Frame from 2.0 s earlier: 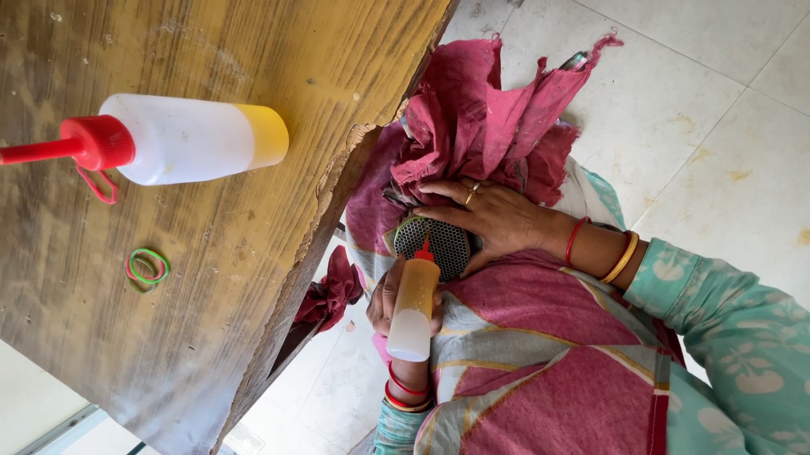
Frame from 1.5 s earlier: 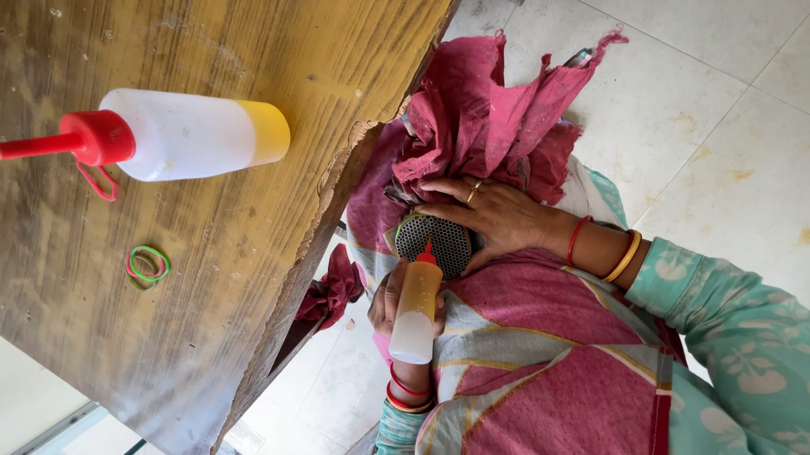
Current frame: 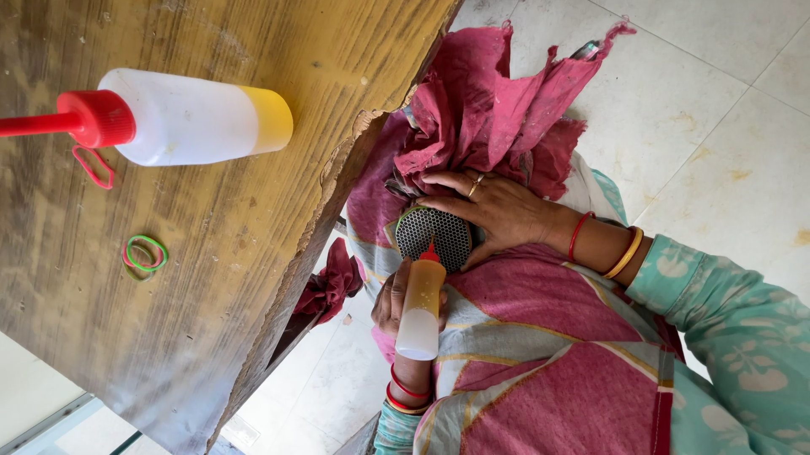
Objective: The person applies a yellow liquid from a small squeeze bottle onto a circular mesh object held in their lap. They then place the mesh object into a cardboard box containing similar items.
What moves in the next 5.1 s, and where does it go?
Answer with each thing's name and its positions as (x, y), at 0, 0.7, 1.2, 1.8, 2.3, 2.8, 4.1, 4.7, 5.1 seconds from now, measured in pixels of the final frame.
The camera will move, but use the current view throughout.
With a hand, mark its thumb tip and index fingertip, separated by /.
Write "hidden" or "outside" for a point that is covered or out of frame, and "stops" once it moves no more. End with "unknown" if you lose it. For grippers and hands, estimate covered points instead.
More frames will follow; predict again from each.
small squeeze bottle with red nozzle: (421, 307) (421, 314) (421, 310) (422, 313) (422, 316) (422, 317) (430, 311) (394, 316) (422, 312)
left hand: (442, 285)/(406, 261) (446, 294)/(407, 264) (443, 287)/(404, 262) (443, 291)/(406, 268) (444, 295)/(408, 267) (445, 298)/(408, 272) (451, 290)/(415, 262) (407, 310)/(390, 279) (442, 289)/(412, 269)

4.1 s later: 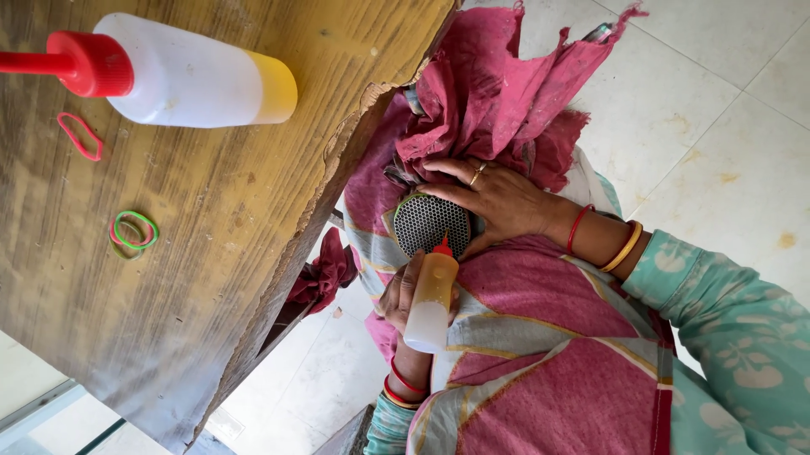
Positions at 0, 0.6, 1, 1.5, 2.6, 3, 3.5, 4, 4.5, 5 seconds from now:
small squeeze bottle with red nozzle: (432, 301) (393, 306) (422, 303) (422, 305) (423, 309) (422, 313) (421, 314) (421, 318) (421, 320) (401, 312)
left hand: (454, 281)/(418, 251) (407, 300)/(389, 268) (443, 280)/(413, 259) (446, 287)/(406, 257) (445, 291)/(408, 262) (443, 295)/(407, 266) (444, 296)/(407, 268) (443, 300)/(407, 271) (445, 302)/(409, 273) (428, 300)/(402, 269)

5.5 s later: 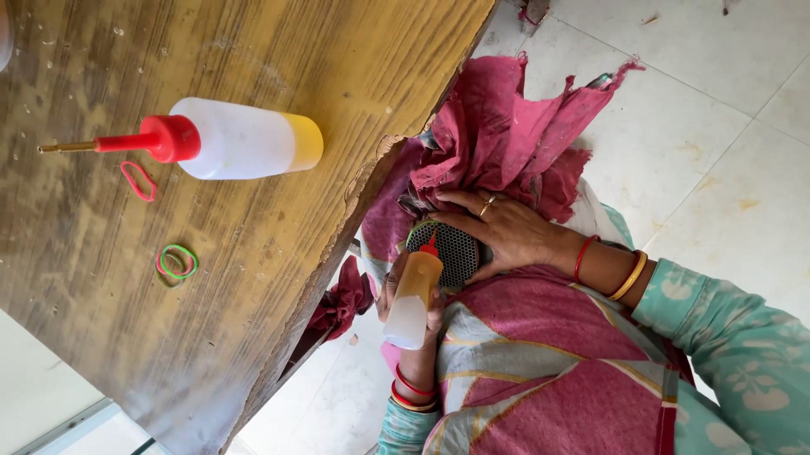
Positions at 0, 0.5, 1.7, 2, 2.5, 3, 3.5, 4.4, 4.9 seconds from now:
small squeeze bottle with red nozzle: (413, 298) (414, 301) (417, 303) (417, 306) (416, 309) (418, 310) (417, 315) (418, 321) (420, 324)
left hand: (435, 282)/(408, 255) (433, 289)/(407, 257) (436, 289)/(410, 262) (438, 291)/(415, 265) (437, 292)/(414, 267) (438, 296)/(411, 271) (436, 302)/(412, 274) (437, 304)/(411, 278) (439, 306)/(416, 284)

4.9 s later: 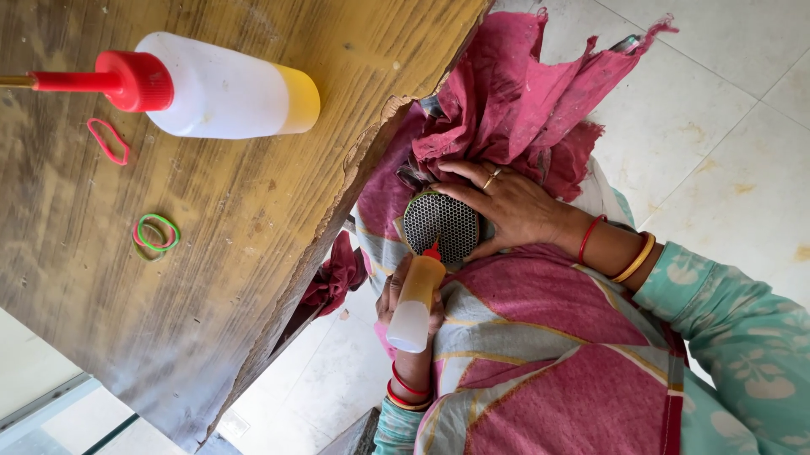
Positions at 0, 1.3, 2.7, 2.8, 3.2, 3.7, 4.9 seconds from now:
small squeeze bottle with red nozzle: (415, 302) (416, 311) (417, 318) (415, 320) (415, 323) (414, 327) (412, 269)
left hand: (436, 283)/(413, 261) (437, 297)/(411, 269) (440, 300)/(407, 271) (438, 305)/(406, 274) (417, 299)/(408, 277) (436, 310)/(406, 279) (432, 244)/(398, 221)

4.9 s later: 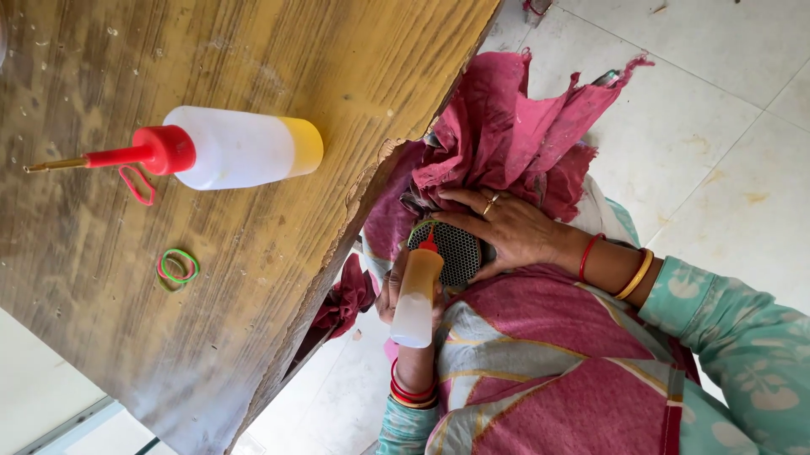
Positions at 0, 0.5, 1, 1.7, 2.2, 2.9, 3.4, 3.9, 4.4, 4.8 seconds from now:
small squeeze bottle with red nozzle: (416, 296) (418, 300) (420, 304) (421, 304) (423, 307) (421, 314) (422, 316) (423, 317) (422, 321) (423, 324)
left hand: (434, 272)/(402, 251) (439, 280)/(411, 256) (442, 284)/(406, 259) (439, 284)/(406, 257) (441, 291)/(409, 263) (440, 295)/(414, 271) (442, 298)/(416, 273) (443, 299)/(418, 275) (444, 301)/(419, 280) (445, 306)/(413, 281)

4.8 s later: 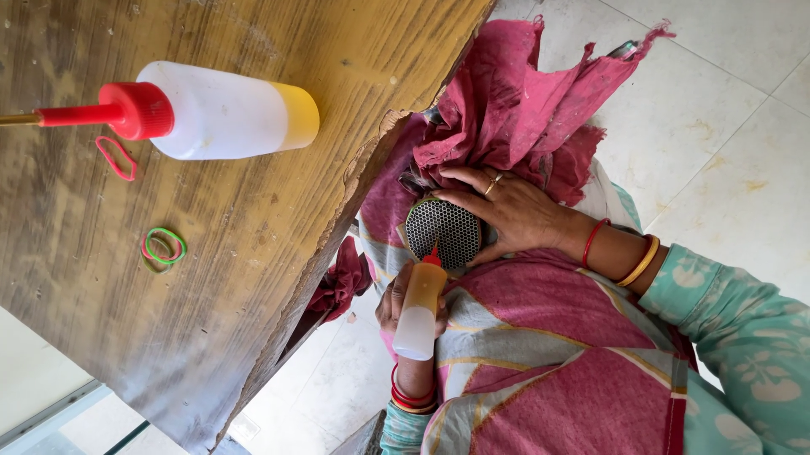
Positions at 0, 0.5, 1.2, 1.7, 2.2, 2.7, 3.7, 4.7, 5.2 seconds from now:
small squeeze bottle with red nozzle: (419, 308) (419, 311) (418, 316) (417, 319) (420, 321) (420, 321) (421, 326) stops
left hand: (441, 290)/(409, 264) (441, 294)/(407, 267) (439, 297)/(406, 270) (439, 299)/(406, 273) (444, 303)/(408, 274) (443, 303)/(409, 277) (445, 307)/(411, 281) (449, 313)/(413, 283) (450, 311)/(413, 282)

